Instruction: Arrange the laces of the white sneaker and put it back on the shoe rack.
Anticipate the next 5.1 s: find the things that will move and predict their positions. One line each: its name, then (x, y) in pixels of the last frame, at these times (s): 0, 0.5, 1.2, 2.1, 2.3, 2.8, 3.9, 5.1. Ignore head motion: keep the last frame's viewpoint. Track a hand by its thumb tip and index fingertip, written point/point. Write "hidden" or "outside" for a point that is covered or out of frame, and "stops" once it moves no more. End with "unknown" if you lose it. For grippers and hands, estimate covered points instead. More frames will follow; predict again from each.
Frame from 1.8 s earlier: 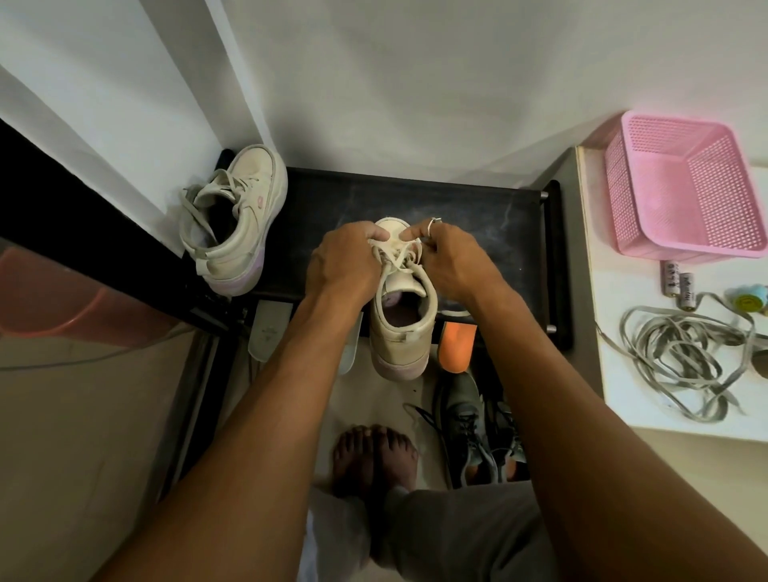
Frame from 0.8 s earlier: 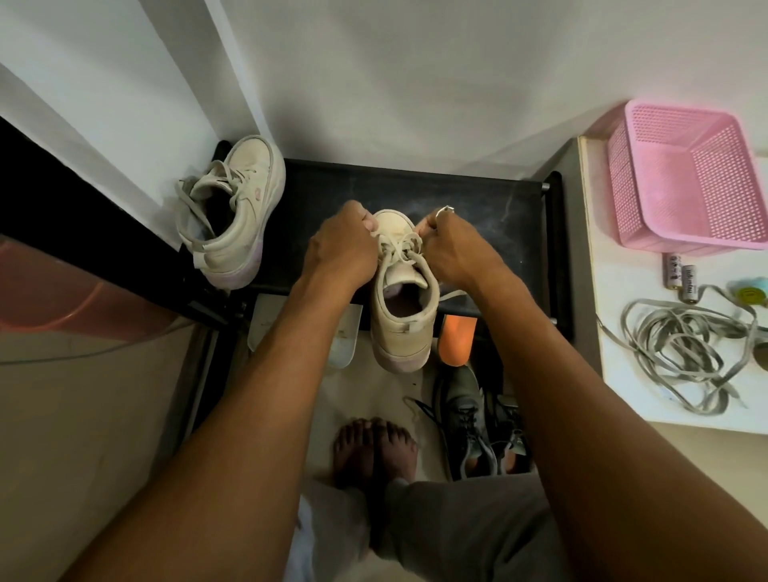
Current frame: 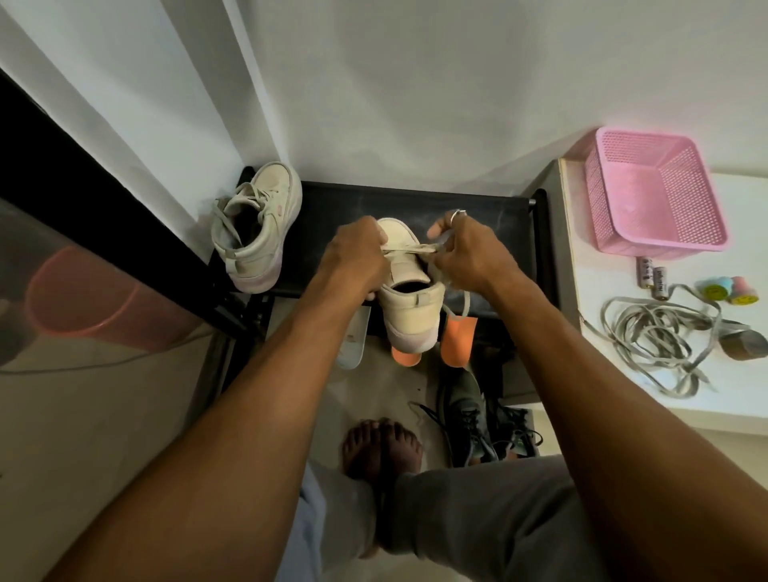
left hand: (372, 258)/(382, 239) (367, 251)/(381, 257) (376, 260)/(389, 231) (390, 224)/(377, 227) (382, 224)/(374, 224) (397, 251)/(382, 226) (392, 237)/(381, 239) (407, 240)/(393, 252)
right hand: (439, 257)/(432, 241) (422, 260)/(412, 261) (404, 235)/(417, 241) (399, 216)/(424, 228) (398, 250)/(416, 237) (429, 224)/(437, 228) (434, 229)/(439, 248) (427, 229)/(433, 249)

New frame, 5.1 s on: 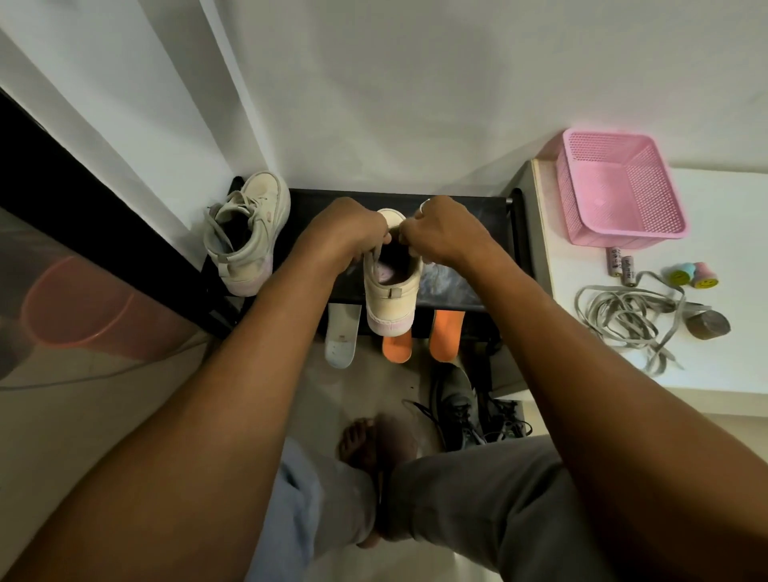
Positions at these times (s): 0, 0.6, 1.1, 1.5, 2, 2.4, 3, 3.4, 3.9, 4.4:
left hand: (388, 238)/(376, 250) (393, 227)/(383, 236) (404, 206)/(392, 214) (395, 211)/(392, 213) (405, 219)/(398, 216) (387, 225)/(385, 238) (390, 227)/(383, 239) (392, 243)/(389, 260) (399, 264)/(380, 264) (386, 251)/(351, 253)
right hand: (407, 227)/(413, 245) (405, 227)/(409, 228) (411, 207)/(401, 218) (406, 210)/(398, 220) (403, 216)/(406, 228) (405, 219)/(407, 240) (387, 243)/(403, 253) (408, 252)/(407, 260) (401, 254)/(407, 268) (392, 240)/(430, 250)

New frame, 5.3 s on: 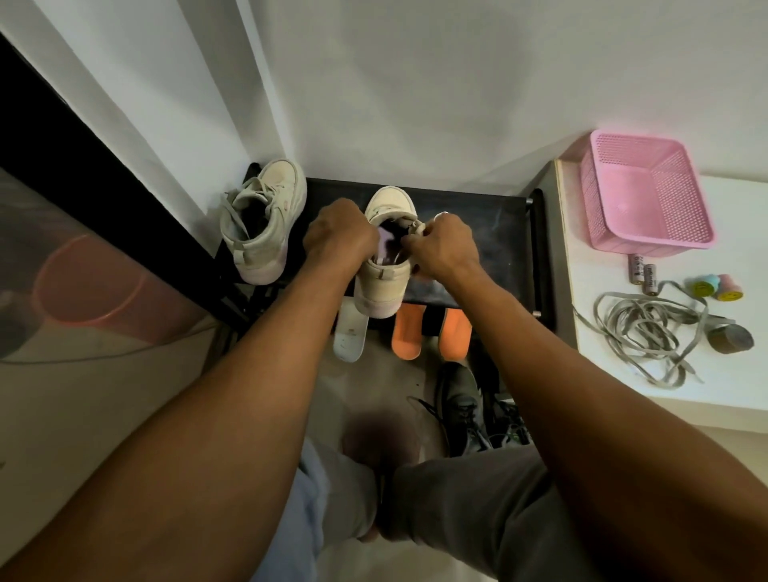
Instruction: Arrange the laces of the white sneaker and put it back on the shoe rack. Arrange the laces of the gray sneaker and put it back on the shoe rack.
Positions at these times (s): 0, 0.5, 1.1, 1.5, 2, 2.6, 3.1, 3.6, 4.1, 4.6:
white sneaker: (386, 251) (336, 218) (341, 221) (325, 225) stops
gray sneaker: (462, 412) (462, 412) (462, 412) (462, 412) (462, 412) (471, 416) (469, 421) (450, 428) (420, 388) (429, 288)
left hand: (384, 243)/(364, 240) (316, 201)/(300, 202) (315, 206)/(297, 192) (433, 198)/(433, 209) (510, 381)/(500, 370) (478, 428)/(468, 428) (469, 393)/(450, 378) (431, 389)/(419, 396) (425, 332)/(388, 335) (435, 249)/(410, 254)
right hand: (409, 238)/(418, 246) (343, 221)/(343, 224) (371, 227)/(365, 220) (442, 193)/(435, 216) (500, 356)/(498, 372) (484, 430)/(490, 436) (467, 420)/(476, 423) (458, 381)/(468, 391) (449, 327)/(473, 332) (461, 253)/(481, 278)

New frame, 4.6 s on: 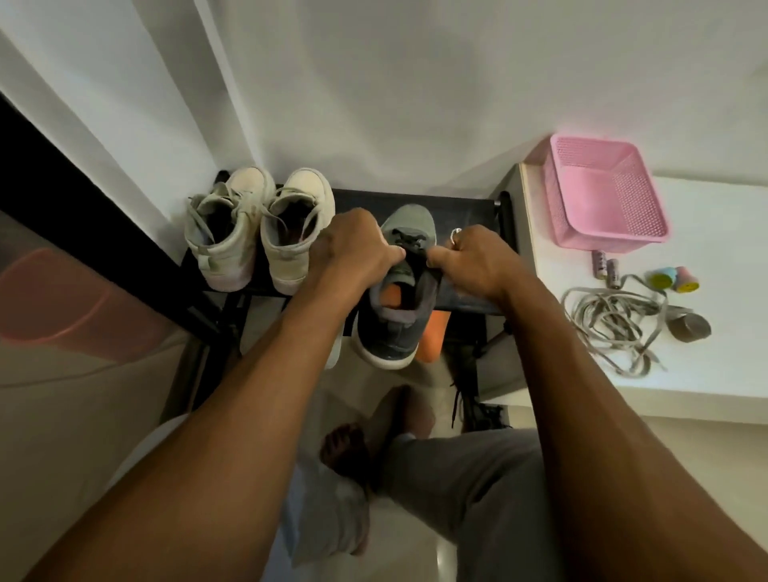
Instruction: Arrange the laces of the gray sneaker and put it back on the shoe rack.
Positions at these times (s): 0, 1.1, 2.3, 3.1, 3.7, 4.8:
left hand: (403, 249)/(379, 255) (384, 236)/(386, 241) (402, 250)/(403, 251) (401, 245)/(407, 243) (392, 241)/(393, 235) (389, 231)/(395, 228)
right hand: (429, 252)/(449, 276) (414, 236)/(410, 258) (415, 257)/(419, 255) (421, 250)/(419, 247) (424, 248)/(426, 243) (428, 245)/(427, 236)

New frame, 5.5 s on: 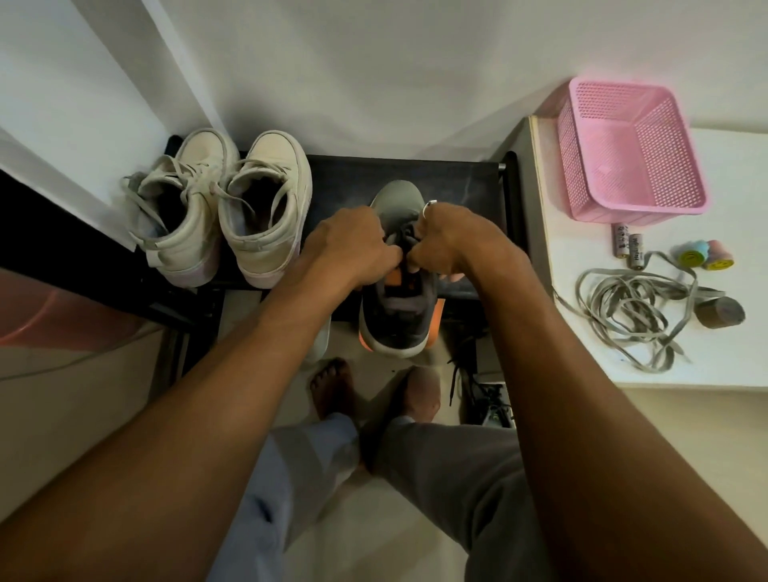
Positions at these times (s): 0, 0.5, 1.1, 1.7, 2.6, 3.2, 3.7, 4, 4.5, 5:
gray sneaker: (400, 270) (387, 243) (386, 244) (387, 243) (387, 246) (391, 252) (387, 252) (393, 246) stops
left hand: (401, 252)/(378, 254) (354, 234)/(351, 234) (359, 234)/(377, 232) (366, 224)/(366, 196) (379, 201)/(374, 202) (381, 179)/(368, 176) (390, 167)/(374, 181) (392, 207)/(377, 206) (376, 192)/(364, 192) (376, 191)/(361, 187)
right hand: (409, 264)/(419, 247) (432, 237)/(421, 229) (403, 237)/(389, 236) (393, 215)/(390, 215) (391, 200)/(390, 192) (389, 192)/(404, 202) (397, 181)/(404, 194) (404, 181)/(409, 189) (399, 224)/(395, 204) (391, 198)/(409, 203)

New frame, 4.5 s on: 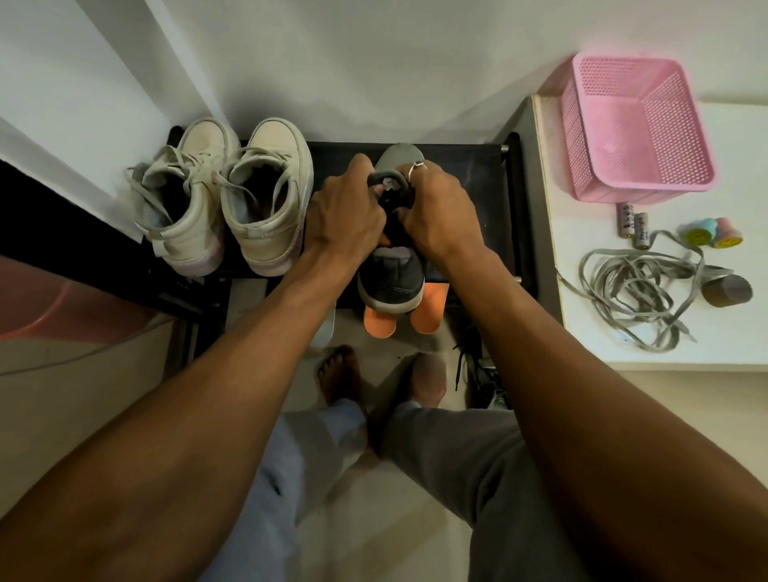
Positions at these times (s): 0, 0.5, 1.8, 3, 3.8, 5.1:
left hand: (376, 176)/(364, 177) (376, 175)/(361, 172) (358, 184)/(336, 186) (382, 135)/(382, 150) (376, 140)/(379, 147) (411, 179)/(391, 195)
right hand: (400, 208)/(396, 188) (391, 182)/(410, 186) (406, 205)/(443, 212) (410, 160)/(387, 148) (388, 122)/(398, 120) (405, 168)/(400, 176)

